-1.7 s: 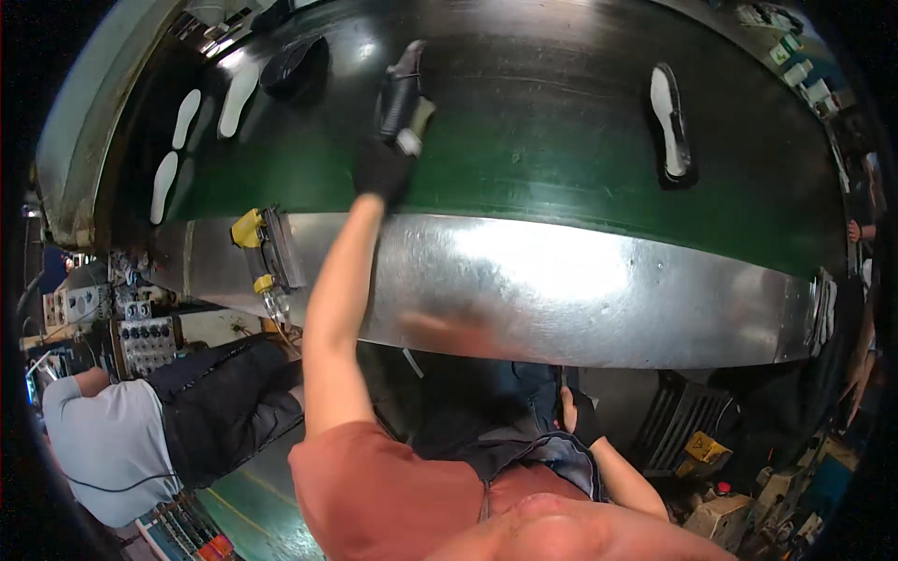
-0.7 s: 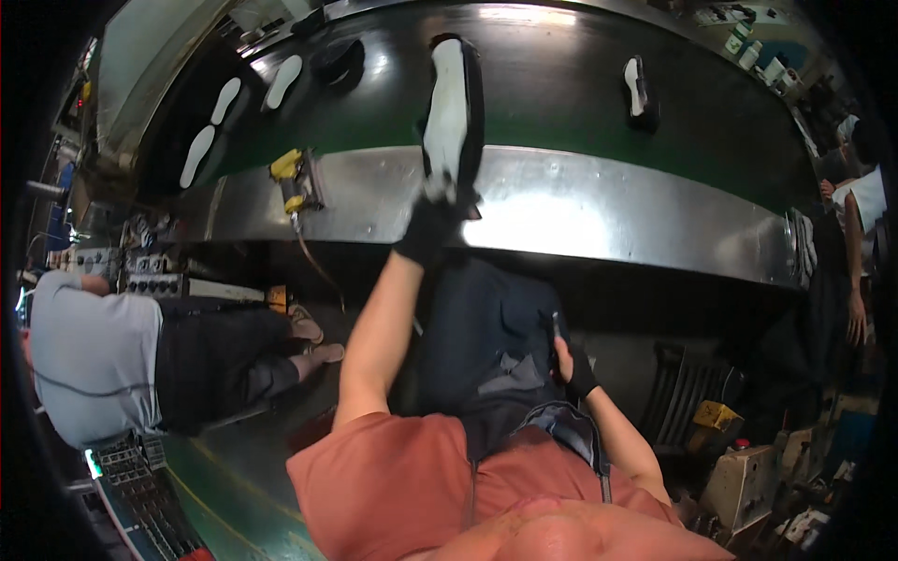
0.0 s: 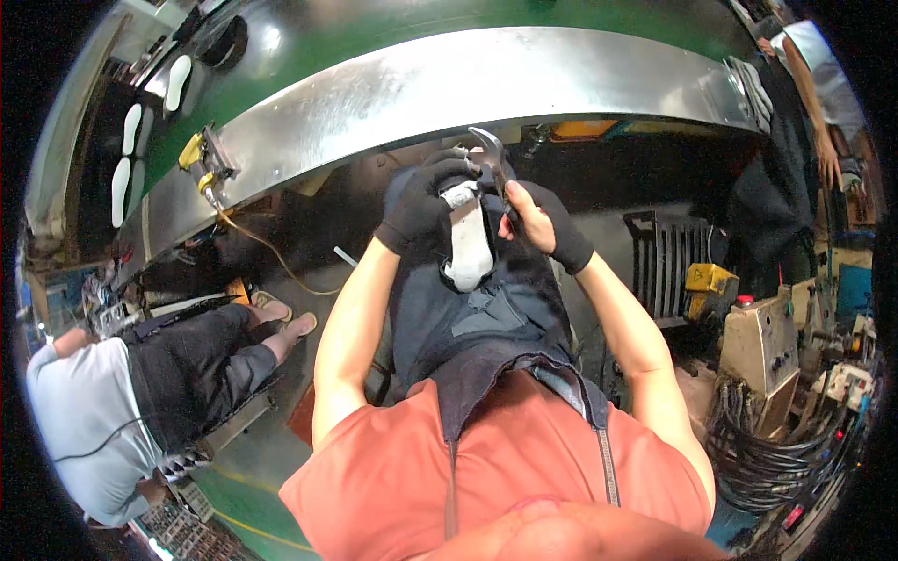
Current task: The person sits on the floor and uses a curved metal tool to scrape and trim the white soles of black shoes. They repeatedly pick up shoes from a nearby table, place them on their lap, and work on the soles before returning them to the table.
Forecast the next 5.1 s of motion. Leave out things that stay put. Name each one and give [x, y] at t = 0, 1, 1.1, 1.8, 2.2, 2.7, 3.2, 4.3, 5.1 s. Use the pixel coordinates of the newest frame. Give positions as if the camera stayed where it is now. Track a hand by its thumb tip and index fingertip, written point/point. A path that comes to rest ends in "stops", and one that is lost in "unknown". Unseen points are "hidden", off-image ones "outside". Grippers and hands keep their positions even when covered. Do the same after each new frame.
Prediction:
curved metal lasting pliers: [500, 171] [515, 363] [518, 361] [485, 184] [495, 196] [501, 190] [489, 268] [477, 295] [557, 260]
black shoe with white sole: [467, 231] [456, 299] [455, 296] [466, 217] [472, 222] [463, 209] [467, 221] [471, 217] [427, 258]
left hand: [468, 189]/[468, 170] [457, 285]/[449, 256] [456, 284]/[449, 256] [455, 213]/[442, 196] [462, 247]/[443, 223] [465, 199]/[429, 180] [483, 282]/[435, 255] [483, 271]/[452, 248] [409, 281]/[384, 244]
right hand: [510, 184]/[500, 212] [515, 364]/[508, 344] [518, 365]/[511, 345] [495, 177]/[488, 213] [506, 206]/[523, 221] [512, 201]/[546, 195] [504, 272]/[519, 274] [493, 294]/[512, 282] [568, 269]/[575, 268]

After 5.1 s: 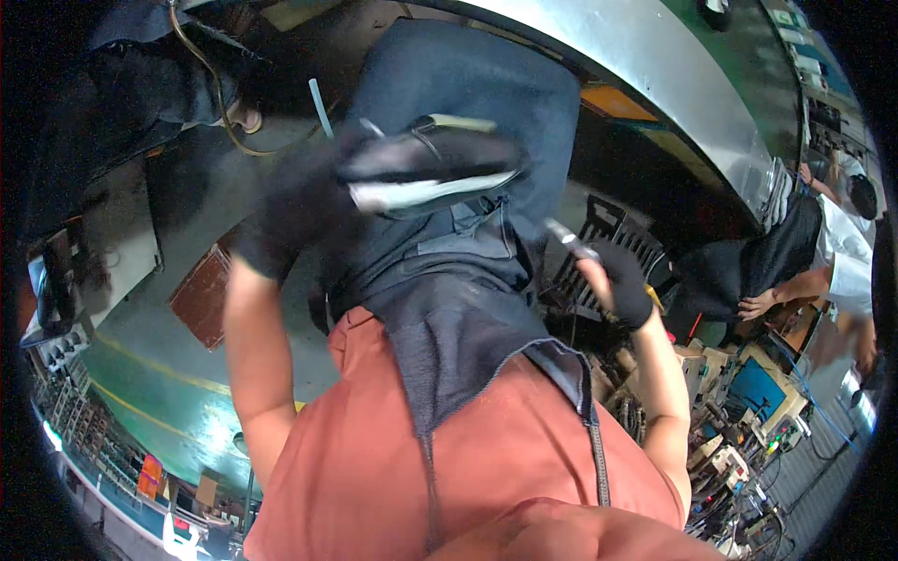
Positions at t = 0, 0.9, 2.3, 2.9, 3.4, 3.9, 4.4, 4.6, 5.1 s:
curved metal lasting pliers: [568, 240] [499, 185] [534, 149] [552, 149] [535, 155] [608, 142] [522, 153] [523, 128] [504, 194]
black shoe with white sole: [432, 171] [504, 138] [496, 129] [479, 116] [493, 124] [497, 123] [472, 126] [477, 122] [552, 0]
left hand: [397, 192]/[379, 126] [476, 183]/[467, 142] [464, 116]/[469, 112] [495, 112]/[476, 79] [499, 161]/[482, 92] [516, 123]/[497, 91] [477, 149]/[456, 101] [484, 163]/[465, 97] outside
right hand: [580, 258]/[582, 256] [521, 201]/[542, 197] [556, 174]/[558, 189] [571, 176]/[587, 170] [556, 184]/[563, 185] [606, 183]/[591, 178] [537, 191]/[529, 195] [539, 161]/[533, 177] [510, 207]/[490, 231]

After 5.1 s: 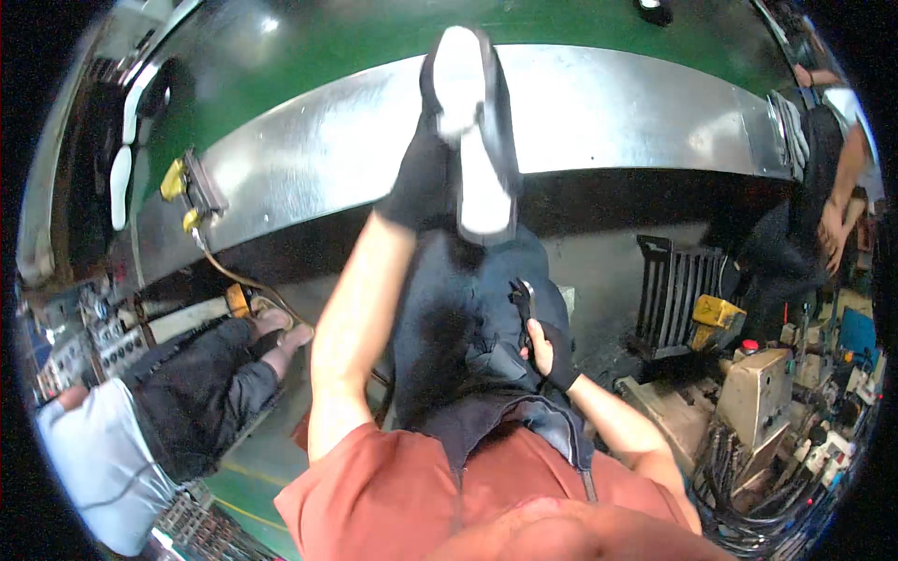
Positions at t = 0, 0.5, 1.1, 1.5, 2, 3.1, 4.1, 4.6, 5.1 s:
curved metal lasting pliers: [525, 309] [499, 264] [493, 294] [502, 282] [504, 281] [507, 276] [497, 289] [515, 269] [489, 233]
black shoe with white sole: [470, 133] outside stops
left hand: [467, 115]/[478, 110] [471, 232]/[486, 219] [399, 309]/[438, 296] [406, 299]/[443, 288] [409, 290]/[449, 287] [402, 290]/[447, 287] [414, 302]/[453, 293] [214, 120]/[219, 114] [250, 84]/[232, 92]
right hand: [531, 320]/[524, 342] [509, 268]/[501, 286] [499, 304]/[498, 324] [509, 287]/[506, 310] [507, 282]/[504, 291] [510, 275]/[512, 296] [504, 289]/[501, 297] [511, 273]/[507, 308] [489, 231]/[494, 253]

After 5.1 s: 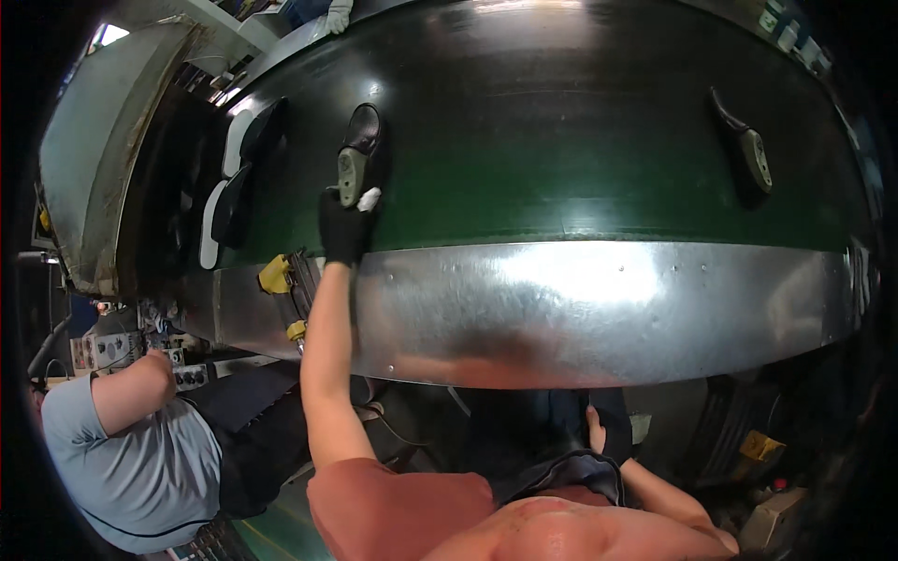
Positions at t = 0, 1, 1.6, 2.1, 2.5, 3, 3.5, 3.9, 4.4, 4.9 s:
curved metal lasting pliers: [589, 404] [624, 466] [572, 518] [565, 523] [577, 560] [600, 485] [619, 450] [616, 468] [600, 478] [587, 498]
black shoe with white sole: [358, 154] [509, 491] [560, 522] [553, 548] [560, 559] [569, 459] [580, 461] [593, 455] [574, 461] [587, 434]
left hand: [368, 191]/[344, 191] [492, 459]/[481, 429] [542, 491]/[571, 469] [544, 537]/[573, 515] [569, 558]/[575, 534] [553, 462]/[556, 442] [565, 473]/[556, 445] [589, 447]/[578, 419] [559, 495]/[549, 467] [578, 472]/[557, 449]
right hand: [592, 407]/[589, 419] [622, 481]/[597, 496] [588, 521]/[553, 524] [563, 540]/[562, 531] outside/[574, 555] [602, 517]/[588, 521] [623, 462]/[619, 465] [630, 473]/[637, 475] [607, 493]/[609, 489] [598, 521]/[606, 514]

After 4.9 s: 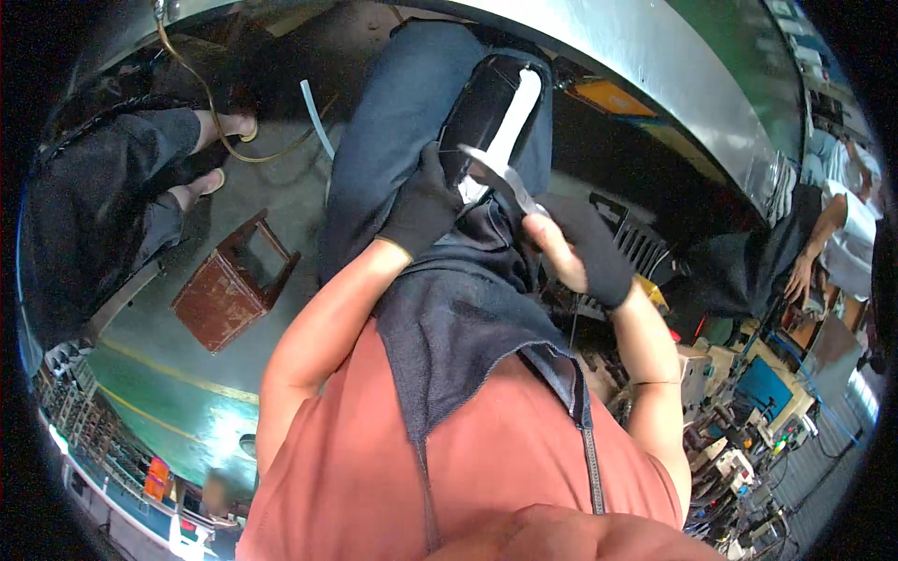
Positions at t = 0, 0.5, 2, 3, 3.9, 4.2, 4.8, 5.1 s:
curved metal lasting pliers: [505, 182] [511, 231] [520, 180] [508, 152] [503, 185] [502, 154] [555, 180] [532, 173]
black shoe with white sole: [492, 129] [502, 138] [469, 115] [466, 118] [471, 120] [477, 124] [444, 130] outside
left hand: [470, 191]/[444, 153] [468, 206]/[431, 154] [466, 150]/[446, 116] [445, 106]/[470, 109] [490, 130]/[470, 94] [489, 168]/[471, 115] [472, 148]/[459, 99] outside
right hand: [526, 221]/[527, 226] [507, 257]/[506, 254] [539, 187]/[550, 188] [532, 179]/[544, 166] [534, 221]/[541, 218] [526, 189]/[543, 176] [554, 192]/[514, 209] [542, 178]/[502, 195]

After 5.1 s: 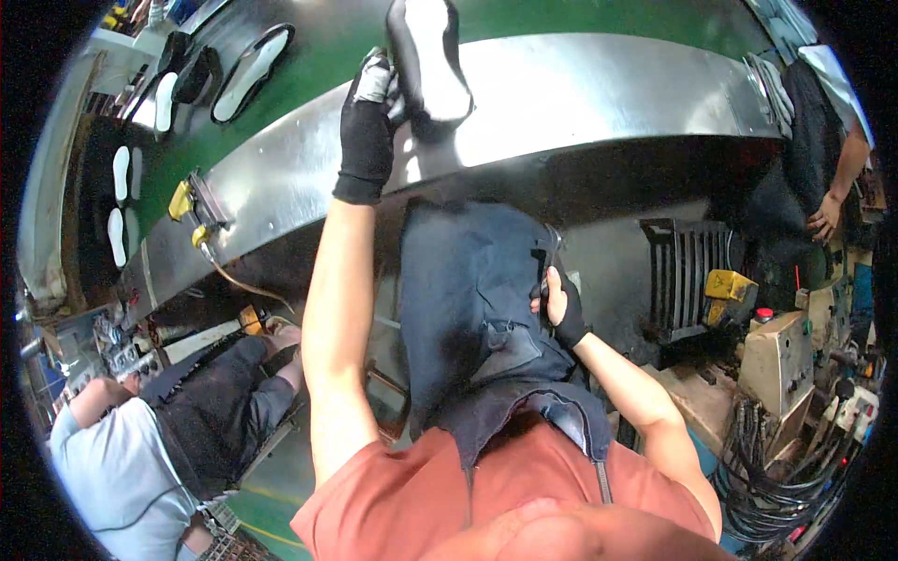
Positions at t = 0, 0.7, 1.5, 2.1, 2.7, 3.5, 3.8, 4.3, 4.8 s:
curved metal lasting pliers: [547, 264] [508, 236] [567, 273] [503, 298] [546, 419] [518, 234] [512, 245] [539, 254] [532, 301]
black shoe with white sole: [429, 56] outside outside hidden hidden hidden hidden hidden hidden
black shoe with white sole: [253, 73] [264, 60] [383, 316] [493, 310] [489, 387] [483, 269] [491, 274] [502, 250] [485, 287]
left hand: [405, 89]/[414, 74] [252, 95]/[228, 102] [346, 273]/[336, 245] [456, 217]/[494, 227] [485, 389]/[479, 346] [473, 256]/[457, 235] [474, 306]/[462, 267] [498, 248]/[471, 222] [494, 339]/[460, 309]
right hand: [554, 265]/[535, 292] [512, 216]/[505, 259] [573, 284]/[545, 310] [524, 305]/[497, 333] [549, 420]/[544, 399] [529, 227]/[524, 261] [528, 260]/[546, 260] [567, 263]/[592, 256] [548, 314]/[548, 322]

